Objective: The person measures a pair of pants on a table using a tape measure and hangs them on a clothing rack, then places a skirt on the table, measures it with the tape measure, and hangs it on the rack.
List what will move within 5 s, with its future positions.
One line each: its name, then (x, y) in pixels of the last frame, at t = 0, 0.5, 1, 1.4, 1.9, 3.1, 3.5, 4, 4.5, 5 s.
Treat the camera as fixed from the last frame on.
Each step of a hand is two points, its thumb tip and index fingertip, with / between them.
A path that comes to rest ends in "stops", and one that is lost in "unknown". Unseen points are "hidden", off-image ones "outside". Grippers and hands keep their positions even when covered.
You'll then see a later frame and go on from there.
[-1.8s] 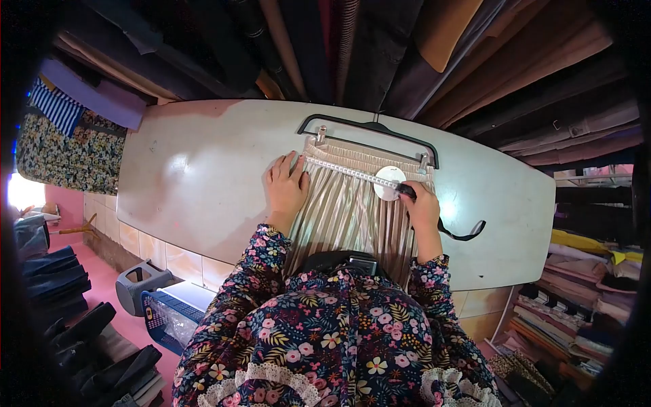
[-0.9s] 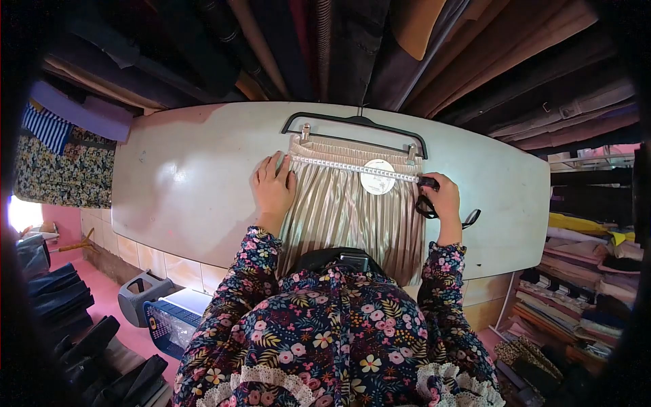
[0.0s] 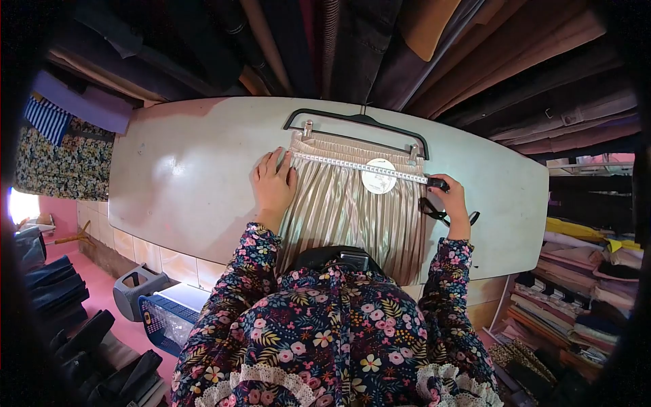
champagne pleated skirt on a black clip hanger: (353, 209) (353, 209) (353, 209) (353, 209) (353, 209) (369, 211) (417, 212) (370, 104) (335, 141) (340, 146)
black tape measure with a strap: (436, 183) (437, 183) (437, 183) (437, 183) (436, 183) (451, 240) (411, 245) (524, 163) (497, 194) (506, 286)
right hand: (433, 191)/(432, 178) (433, 190)/(432, 178) (433, 190)/(431, 179) (432, 190)/(431, 179) (431, 190)/(431, 178) (443, 240)/(451, 237) (407, 249)/(409, 234) (491, 138)/(499, 135) (490, 195)/(498, 189) (504, 281)/(507, 279)

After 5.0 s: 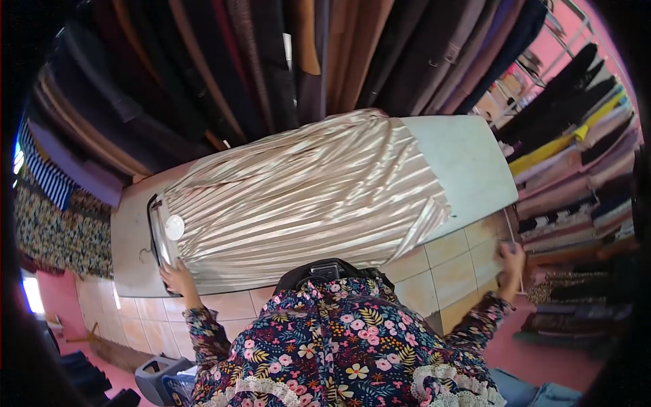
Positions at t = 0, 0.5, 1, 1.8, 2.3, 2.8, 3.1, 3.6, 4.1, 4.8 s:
black tape measure with a strap: (509, 248) (449, 231) (438, 226) (341, 220) (230, 243) (220, 242) (215, 242) (215, 242) (216, 242) (221, 240)
left hand: (177, 260)/(162, 259) (193, 259)/(179, 251) (183, 267)/(168, 262) (188, 253)/(178, 241) (218, 246)/(226, 245) (180, 251)/(179, 250) (187, 256)/(183, 250) (194, 262)/(186, 251) stops
right hand: (504, 245)/(507, 242) (444, 232)/(446, 228) (433, 225)/(434, 222) (333, 221)/(336, 215) (228, 250)/(226, 238) unknown

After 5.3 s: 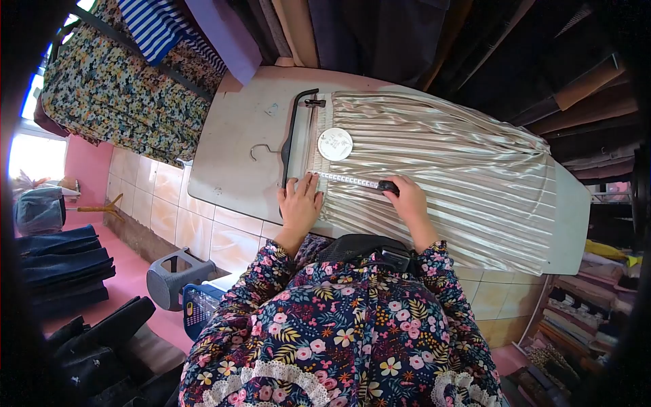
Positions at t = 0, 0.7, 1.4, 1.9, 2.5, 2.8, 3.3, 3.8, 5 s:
black tape measure with a strap: (388, 186) (419, 193) (439, 199) (460, 204) (498, 213) (513, 217) (533, 222) (547, 227) (558, 231)
right hand: (385, 192)/(388, 179) (415, 198)/(419, 187) (435, 205)/(440, 193) (455, 210)/(461, 198) (494, 217)/(499, 208) (508, 222)/(513, 213) (530, 227)/(533, 218) (544, 231)/(547, 222) (556, 237)/(558, 227)

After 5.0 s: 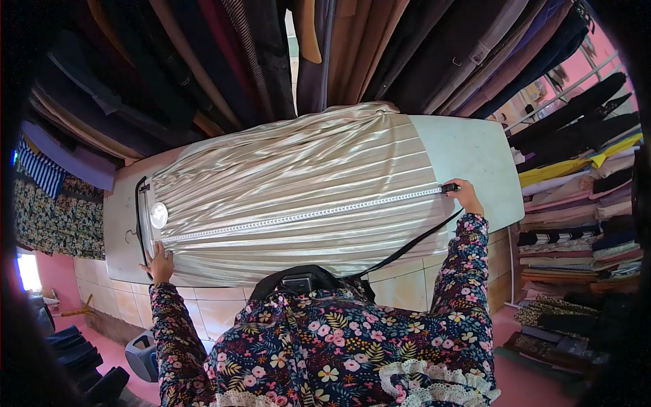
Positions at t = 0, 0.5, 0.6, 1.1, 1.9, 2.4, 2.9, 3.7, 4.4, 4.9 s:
champagne pleated skirt on a black clip hanger: (300, 199) (300, 199) (300, 199) (300, 199) (300, 199) (300, 199) (304, 200) (291, 203) (242, 205) (170, 236)
black tape measure with a strap: (450, 188) (450, 188) (450, 188) (451, 188) (452, 188) (451, 189) (576, 114) (475, 198) stops
right hand: (449, 196)/(447, 184) (450, 196)/(447, 185) (450, 196)/(447, 185) (450, 196)/(448, 185) (451, 196)/(448, 184) (449, 198)/(450, 185) (571, 122)/(575, 111) (478, 195)/(489, 193) (256, 243)/(252, 224) (109, 192)/(96, 159)

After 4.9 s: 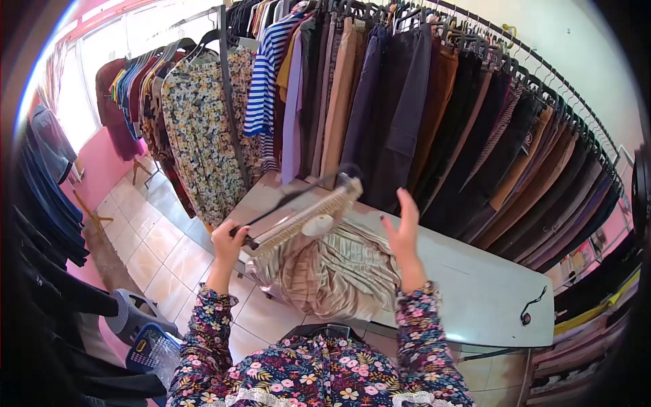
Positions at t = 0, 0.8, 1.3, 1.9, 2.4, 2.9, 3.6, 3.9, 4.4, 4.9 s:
champagne pleated skirt on a black clip hanger: (325, 263) (394, 216) (416, 185) (381, 127) (357, 109) (335, 126) (418, 163) (413, 160) (368, 115) (368, 115)
left hand: (245, 226)/(240, 231) (364, 120)/(371, 104) (330, 118)/(335, 112) (281, 217)/(281, 203) (265, 224)/(266, 211) stops
right hand: (383, 215)/(401, 191) (529, 165)/(525, 168) (506, 20)/(507, 26) outside outside (365, 66)/(369, 64) (372, 165)/(373, 167) (362, 155)/(362, 156) (380, 83)/(382, 82) (383, 0)/(389, 4)

